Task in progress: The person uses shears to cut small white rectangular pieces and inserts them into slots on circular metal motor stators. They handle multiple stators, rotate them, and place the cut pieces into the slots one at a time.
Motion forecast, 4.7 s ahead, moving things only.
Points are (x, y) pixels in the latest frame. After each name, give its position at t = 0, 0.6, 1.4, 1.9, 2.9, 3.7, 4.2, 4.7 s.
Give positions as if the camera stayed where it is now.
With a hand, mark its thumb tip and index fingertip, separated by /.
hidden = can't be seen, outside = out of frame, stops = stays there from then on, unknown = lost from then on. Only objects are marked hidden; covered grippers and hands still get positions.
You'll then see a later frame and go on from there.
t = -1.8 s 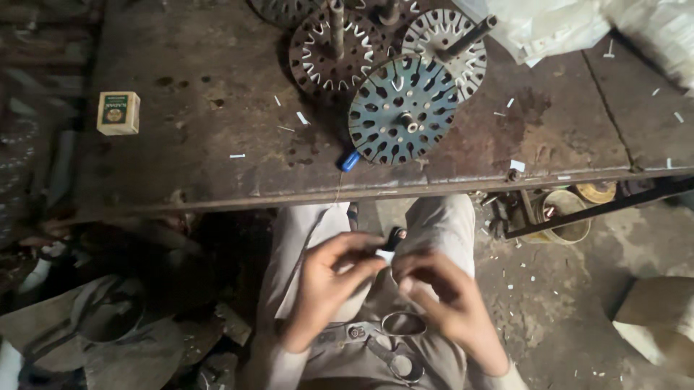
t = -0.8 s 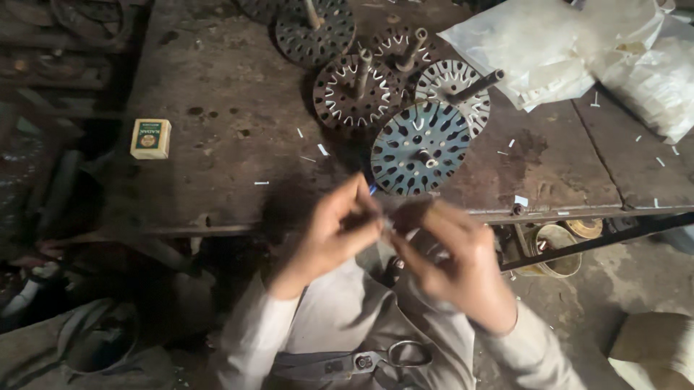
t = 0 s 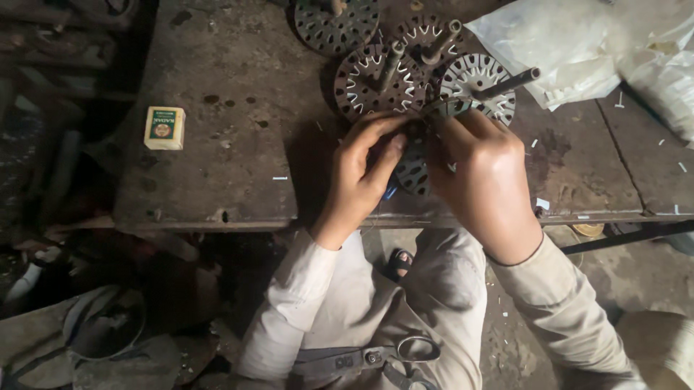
blue-green slotted stator: (421, 152) (445, 154) (449, 154) (466, 146) stops
handful of white insulation pieces: hidden hidden hidden hidden hidden hidden (568, 126) (540, 156)
left hand: (398, 143)/(404, 120) (425, 157)/(414, 117) (433, 149)/(423, 124) (559, 232)/(592, 217) (582, 92)/(586, 91) (569, 87)/(572, 83) (594, 111)/(597, 111) (570, 143)/(581, 136)
right hand: (434, 146)/(436, 132) (463, 138)/(483, 97) (462, 234)/(482, 225) (368, 284)/(365, 264) (363, 269)/(366, 239) (370, 273)/(374, 240) (369, 269)/(370, 261) (386, 278)/(392, 268)

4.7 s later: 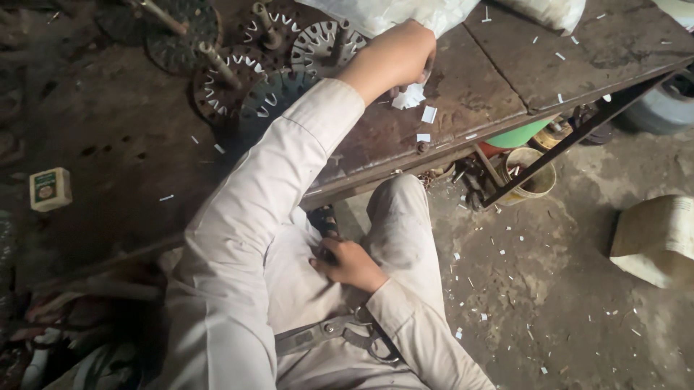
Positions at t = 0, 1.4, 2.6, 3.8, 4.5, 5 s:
large metal shears: (331, 328) hidden (329, 331) (267, 277) (279, 280) (279, 277)
small white insulation piece: hidden hidden hidden (200, 254) (235, 258) (239, 257)
left hand: (415, 76)/(422, 65) (417, 17)/(421, 5) (407, 62)/(430, 54) (200, 264)/(194, 252) (236, 263)/(231, 255) (245, 265)/(241, 259)
right hand: (312, 265)/(319, 253) (349, 316)/(353, 301) (350, 326)/(359, 315) (265, 333)/(279, 301) (276, 308)/(288, 300) (277, 306)/(297, 305)

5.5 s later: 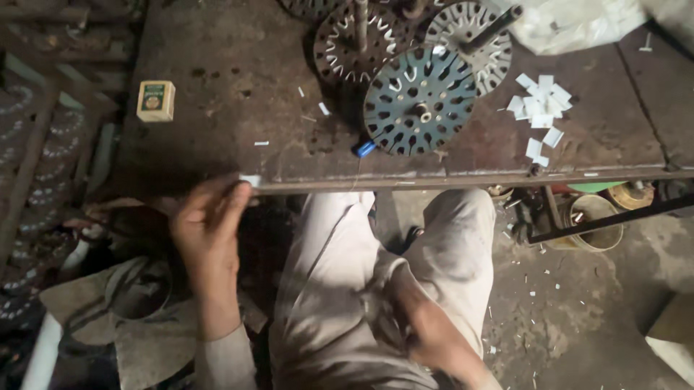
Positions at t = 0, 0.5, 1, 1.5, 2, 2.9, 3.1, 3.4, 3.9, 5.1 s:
large metal shears: (399, 314) (396, 293) (396, 293) (396, 293) (396, 293) (396, 293) (396, 293) (396, 293) (371, 327) (359, 238)
small white insulation piece: (249, 180) (435, 237) (416, 219) (397, 194) (444, 30) (435, 64) (436, 64) (435, 71) (434, 83) (434, 83)
small white insulation piece: (534, 148) (534, 148) (534, 148) (534, 148) (534, 148) (534, 148) (534, 148) (534, 148) (534, 148) (336, 202)
left hand: (255, 192)/(248, 180) (423, 245)/(423, 230) (411, 230)/(405, 227) (396, 188)/(378, 180) (436, 43)/(442, 16) (431, 82)/(440, 45) (431, 79)/(440, 43) (440, 72)/(442, 45) (471, 125)/(477, 105) (338, 210)/(333, 195)
right hand: (390, 328)/(380, 292) (430, 262)/(427, 251) (435, 237)/(432, 225) (405, 209)/(411, 183) (437, 61)/(447, 56) (446, 67)/(468, 41) (445, 68)/(467, 54) (467, 83)/(486, 63) (427, 343)/(424, 320) (350, 293)/(359, 258)

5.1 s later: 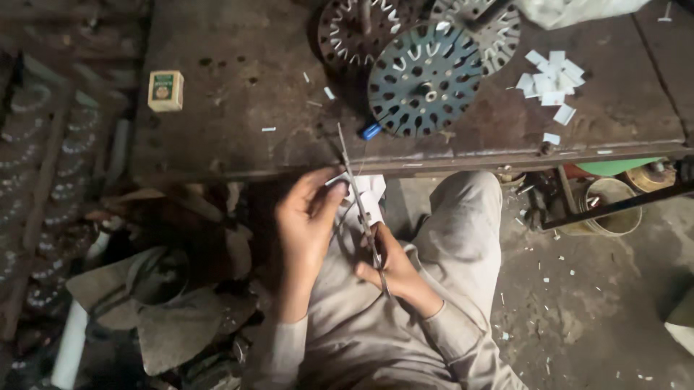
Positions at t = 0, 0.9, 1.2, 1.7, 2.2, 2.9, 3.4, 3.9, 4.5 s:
large metal shears: (363, 217) (369, 216) (406, 257) hidden hidden hidden (402, 299) stops
blue-green slotted stator: (425, 79) (425, 79) (425, 79) (425, 79) (425, 79) (425, 79) (425, 79) (426, 95) (403, 69)
small white insulation piece: (339, 180) (341, 175) (292, 154) (389, 218) (393, 218) (420, 179) (452, 131) (453, 93) hidden
left hand: (340, 186)/(335, 171) (341, 183)/(336, 173) (316, 166)/(304, 162) (390, 183)/(382, 179) (385, 193)/(378, 188) (365, 186)/(359, 178) (386, 55)/(384, 24) (420, 77)/(408, 46) (396, 70)/(393, 39)
right hand: (354, 271)/(364, 238) (369, 249)/(381, 244) (413, 287)/(418, 272) (451, 254)/(454, 248) (467, 238)/(466, 235) (445, 240)/(448, 230) (474, 141)/(492, 136) (458, 91)/(468, 94) (437, 68)/(456, 62)

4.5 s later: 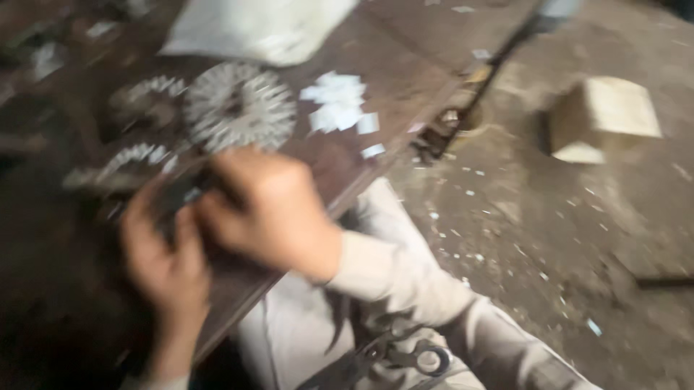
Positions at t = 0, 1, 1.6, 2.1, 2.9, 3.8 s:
large metal shears: (377, 352) (377, 352) (377, 352) (380, 349) (405, 319) (290, 333)
blue-green slotted stator: (190, 206) (207, 209) (232, 202) (224, 207) stops
small white insulation piece: hidden (183, 192) (219, 172) stops
small white insulation piece: (368, 124) (368, 124) (368, 124) (368, 124) hidden (230, 367)
left hand: (185, 210)/(154, 187) (180, 207)/(148, 178) (197, 211)/(165, 182) (389, 204)/(377, 161) (344, 220)/(356, 190) (244, 358)/(233, 355)
right hand: (211, 202)/(222, 184) (204, 189)/(207, 128) (327, 211)/(330, 190) (431, 354)/(403, 333) (438, 347)/(438, 313) (304, 381)/(306, 344)

